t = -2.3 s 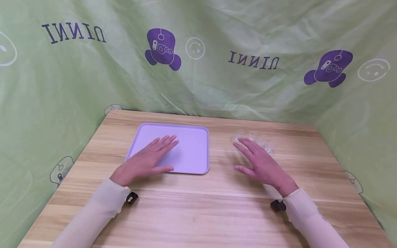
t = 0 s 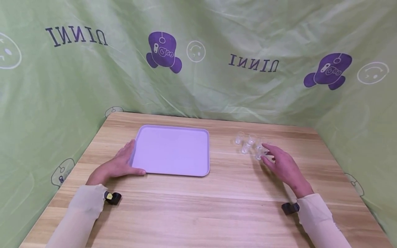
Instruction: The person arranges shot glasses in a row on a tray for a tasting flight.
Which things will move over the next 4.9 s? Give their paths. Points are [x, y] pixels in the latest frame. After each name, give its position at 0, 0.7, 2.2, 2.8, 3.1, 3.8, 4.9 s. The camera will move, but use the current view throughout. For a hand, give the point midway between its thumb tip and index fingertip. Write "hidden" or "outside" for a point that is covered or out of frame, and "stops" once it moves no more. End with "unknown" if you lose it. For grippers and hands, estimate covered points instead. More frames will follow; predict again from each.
clear shot glass: [259, 153] [259, 153] [246, 156] [229, 155] [219, 153] [195, 149] [163, 143]
right hand: [263, 152] [262, 153] [248, 155] [230, 153] [219, 152] [195, 148] [162, 142]

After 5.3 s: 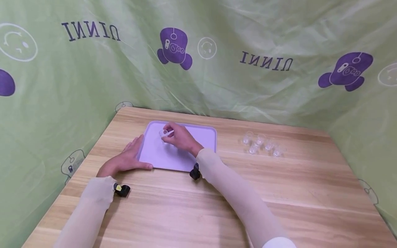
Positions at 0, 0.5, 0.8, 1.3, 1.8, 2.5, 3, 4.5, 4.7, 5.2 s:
clear shot glass: [163, 136] [157, 134] stops
right hand: [162, 135] [155, 133] [153, 133] [154, 133] [154, 134] [163, 130] [178, 131] [259, 133] [268, 135] [278, 140]

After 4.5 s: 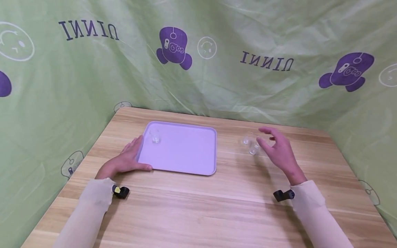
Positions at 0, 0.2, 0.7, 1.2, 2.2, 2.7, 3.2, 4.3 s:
clear shot glass: [278, 151] [278, 151] [278, 151] [278, 151] [279, 151] [281, 151] [283, 147] [255, 140]
right hand: [260, 134] [269, 136] [279, 140] [280, 144] [280, 149] [282, 148] [284, 144] [253, 138]

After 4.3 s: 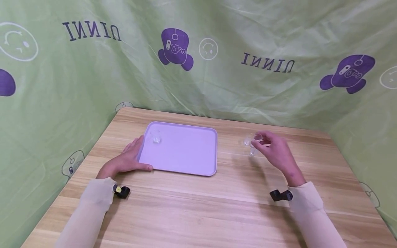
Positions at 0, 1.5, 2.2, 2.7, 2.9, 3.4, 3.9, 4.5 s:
clear shot glass: [256, 141] [200, 142] [182, 140] [175, 138] [172, 138] [168, 137] stops
right hand: [254, 139] [197, 142] [179, 140] [173, 138] [170, 138] [165, 137] stops

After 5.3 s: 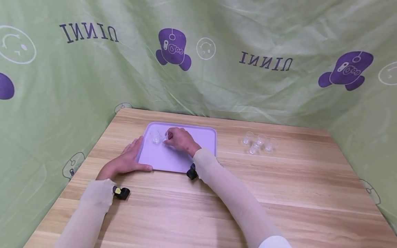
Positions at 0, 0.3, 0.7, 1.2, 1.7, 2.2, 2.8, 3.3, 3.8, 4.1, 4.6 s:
right hand: [164, 141] [165, 140] [168, 142] [176, 143] [189, 146] [211, 145] [238, 137] [258, 135] [271, 136] [273, 139] [272, 142]

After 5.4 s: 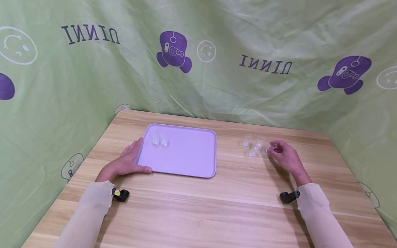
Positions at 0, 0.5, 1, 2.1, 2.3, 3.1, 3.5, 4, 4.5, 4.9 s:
clear shot glass: [269, 148] [270, 148] [272, 147] [272, 136] [269, 134] [245, 134] [232, 134] [222, 136] [204, 136] [195, 136]
right hand: [270, 148] [271, 148] [274, 145] [272, 134] [269, 133] [243, 133] [229, 134] [220, 137] [202, 136] [192, 138]

